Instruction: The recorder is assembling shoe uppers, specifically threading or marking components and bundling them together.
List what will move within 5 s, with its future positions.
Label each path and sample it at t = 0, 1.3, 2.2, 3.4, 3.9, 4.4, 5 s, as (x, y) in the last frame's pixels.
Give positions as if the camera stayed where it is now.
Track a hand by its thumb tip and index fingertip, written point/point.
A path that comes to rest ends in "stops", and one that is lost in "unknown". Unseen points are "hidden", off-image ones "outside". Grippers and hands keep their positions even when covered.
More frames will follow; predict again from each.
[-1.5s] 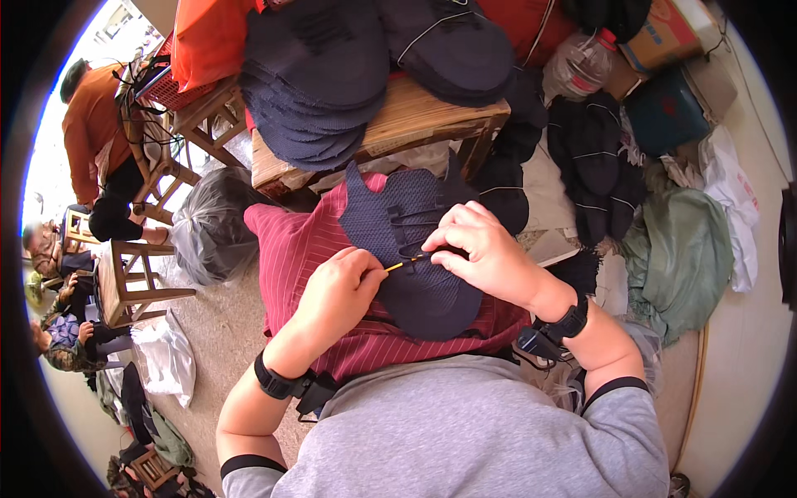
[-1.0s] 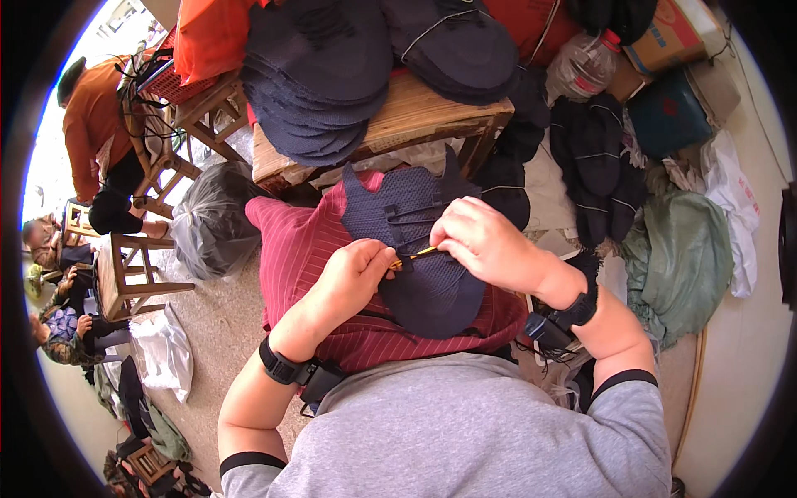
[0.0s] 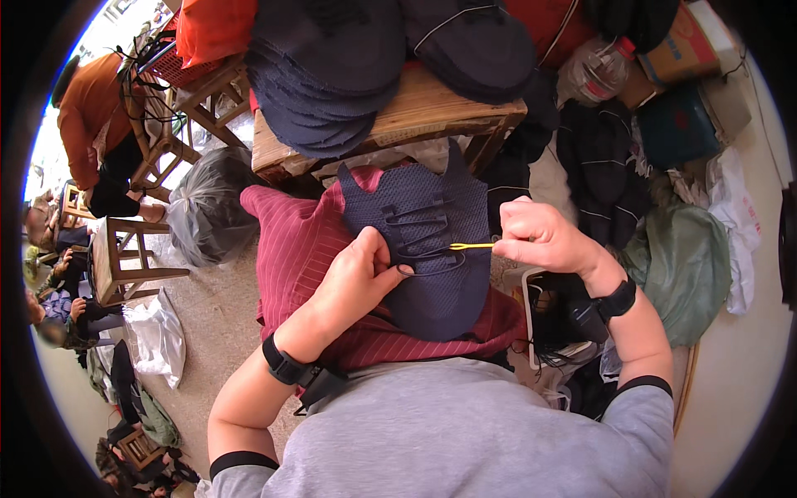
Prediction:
yellow lacing needle: (474, 245) (468, 165) (478, 193) (436, 241) (436, 243) (389, 265) (433, 215)
right hand: (497, 249)/(525, 246) (472, 188)/(462, 206) (487, 213)/(482, 212) (459, 224)/(459, 237) (447, 220)/(447, 242) (450, 213)/(458, 241) (433, 265)/(457, 238)

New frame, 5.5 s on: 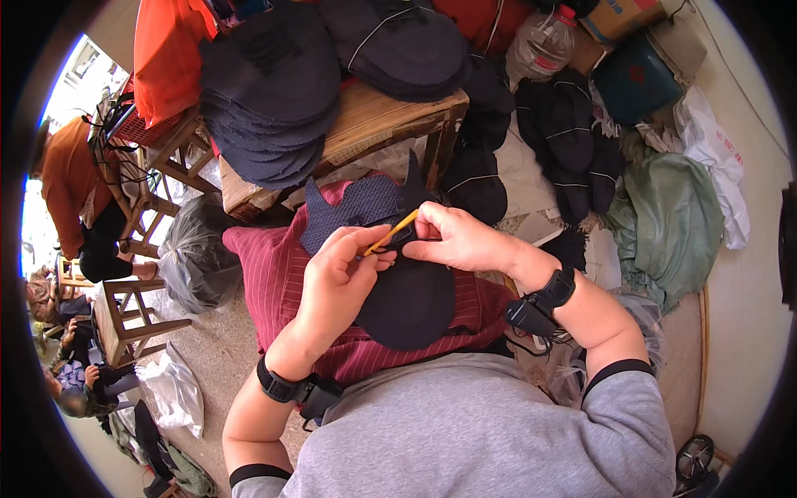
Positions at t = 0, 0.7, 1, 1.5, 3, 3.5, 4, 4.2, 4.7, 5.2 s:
yellow lacing needle: (392, 232) (393, 248) (397, 250) (351, 244) (358, 259) (359, 257) (373, 244) (373, 241) (386, 222) (392, 222)
left hand: (376, 253)/(383, 226) (385, 263)/(379, 249) (391, 264)/(384, 256) (348, 265)/(341, 264) (350, 279)/(344, 277) (346, 274)/(343, 271) (355, 259)/(349, 260) (358, 256)/(353, 264) (366, 253)/(362, 261) (369, 247)/(365, 258)
right hand: (404, 256)/(426, 237) (404, 254)/(428, 237) (406, 251)/(429, 235) (412, 231)/(426, 235) (397, 250)/(382, 229) (400, 253)/(384, 231) (402, 234)/(391, 226) (400, 231)/(391, 225) (402, 207)/(389, 204) (403, 222)/(391, 217)

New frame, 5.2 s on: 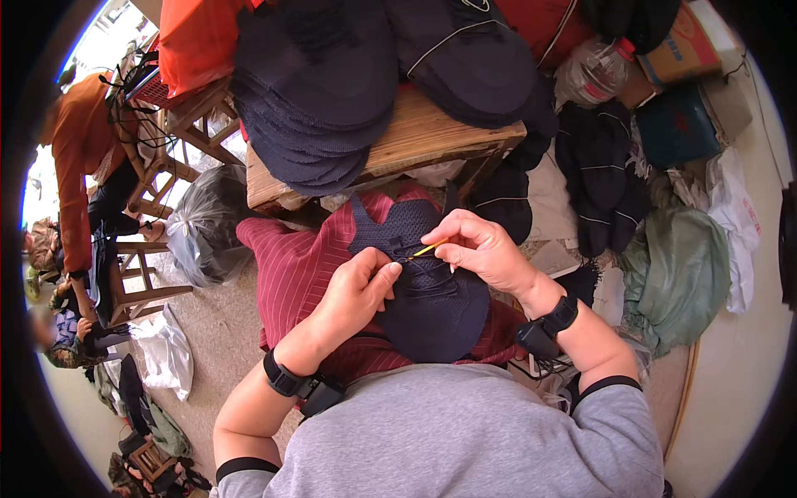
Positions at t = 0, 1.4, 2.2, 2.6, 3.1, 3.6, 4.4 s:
yellow lacing needle: (427, 249) (428, 251) (422, 228) (396, 220) (448, 221) (435, 244) (461, 240)
left hand: (398, 268)/(391, 276) (409, 277)/(387, 279) (410, 277)/(386, 277) (408, 276)/(384, 278) (383, 265)/(360, 221) (364, 268)/(367, 240) (409, 288)/(436, 257)
right hand: (438, 251)/(427, 244) (431, 256)/(418, 247) (419, 226)/(419, 235) (409, 225)/(416, 235) (451, 244)/(443, 242) (460, 257)/(456, 256) (481, 262)/(483, 259)

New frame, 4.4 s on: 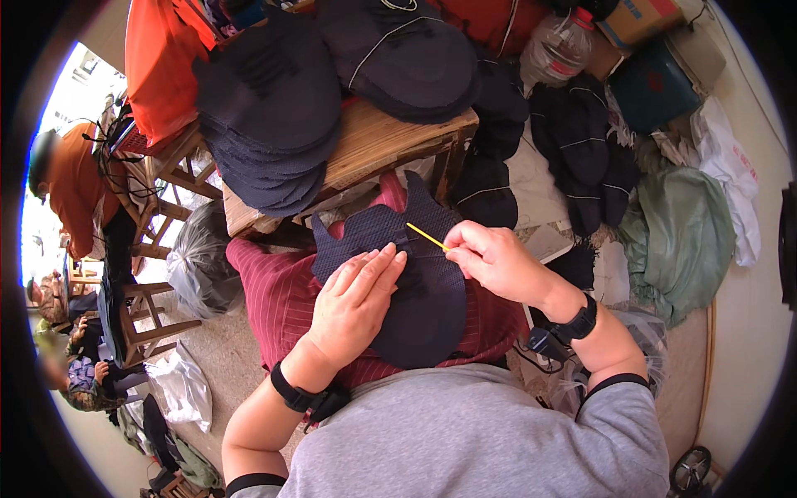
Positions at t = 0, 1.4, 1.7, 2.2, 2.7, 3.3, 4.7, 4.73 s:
yellow lacing needle: (427, 237) (385, 250) (393, 250) (391, 251) (375, 271) (358, 276) (341, 247) (332, 245)
left hand: (384, 292)/(401, 258) (377, 287)/(390, 263) (364, 268)/(369, 259) (377, 270)/(357, 278) (373, 294)/(348, 304) (353, 297)/(346, 293) (346, 259)/(334, 247) (340, 258)/(326, 244)
right hand: (449, 255)/(452, 252) (402, 241)/(406, 242) (399, 238)/(403, 240) (395, 267)/(403, 234) (392, 273)/(401, 239) (410, 247)/(412, 242) (411, 240)/(419, 238) (410, 239)/(420, 237)

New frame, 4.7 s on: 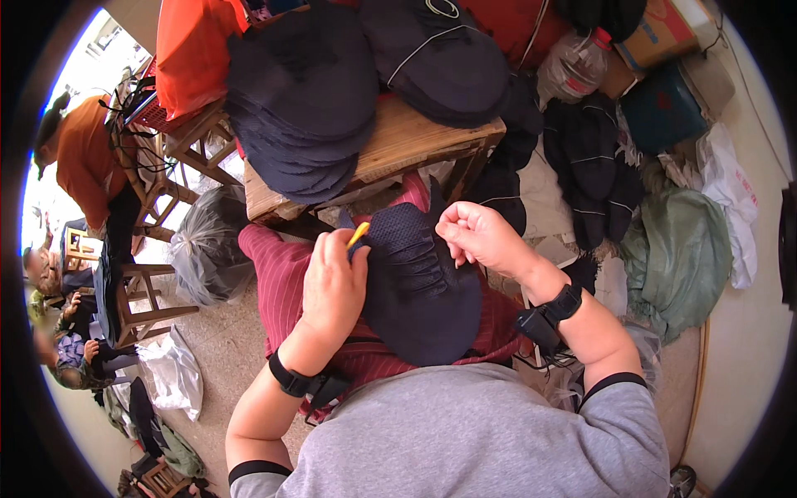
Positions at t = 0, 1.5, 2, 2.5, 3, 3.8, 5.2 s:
yellow lacing needle: (357, 235) (398, 258) (384, 262) (384, 240) (352, 234) (290, 266) (390, 163)
navy mesh shoe upper: (415, 280) (429, 265) (429, 268) (436, 272) (439, 261) (310, 68) (310, 68)
left hand: (364, 249)/(352, 234) (405, 264)/(401, 252) (397, 277)/(391, 273) (406, 261)/(384, 258) (354, 247)/(359, 253) (295, 272)/(300, 271) (313, 265)/(309, 256)
right hand: (435, 237)/(444, 235) (457, 206)/(461, 217) (456, 210)/(462, 217) (466, 211)/(473, 225) (487, 252)/(468, 234) (348, 48)/(346, 4) (418, 172)/(421, 165)

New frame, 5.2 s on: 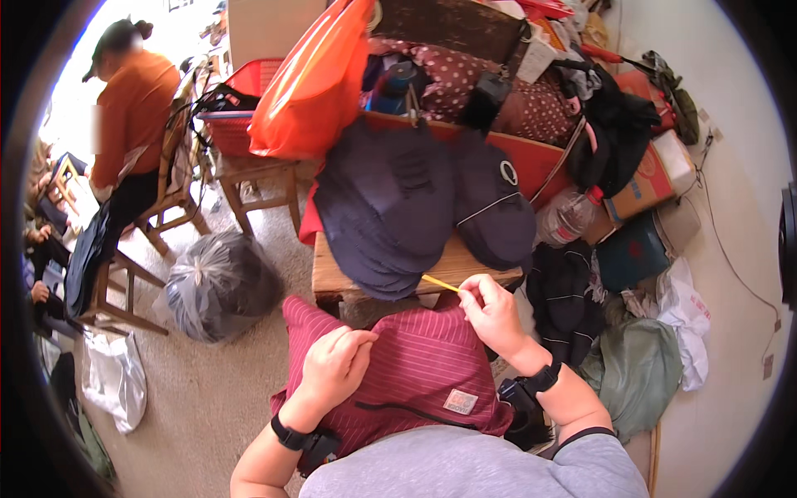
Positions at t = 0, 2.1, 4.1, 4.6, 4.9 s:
yellow lacing needle: (442, 284) hidden (450, 252) stops
navy mesh shoe upper: (405, 187) (385, 165) hidden hidden hidden
stack of navy shoe uppers: (386, 209) (371, 198) (368, 361) (382, 324) (405, 362)
left hand: (370, 348)/(373, 340) (325, 187)/(345, 194) (297, 381)/(319, 356) (303, 328)/(339, 313) (323, 410)/(344, 373)
right hand: (462, 296)/(465, 291) (390, 197)/(385, 213) (420, 422)/(397, 363) (425, 289)/(388, 281) (446, 302)/(411, 315)

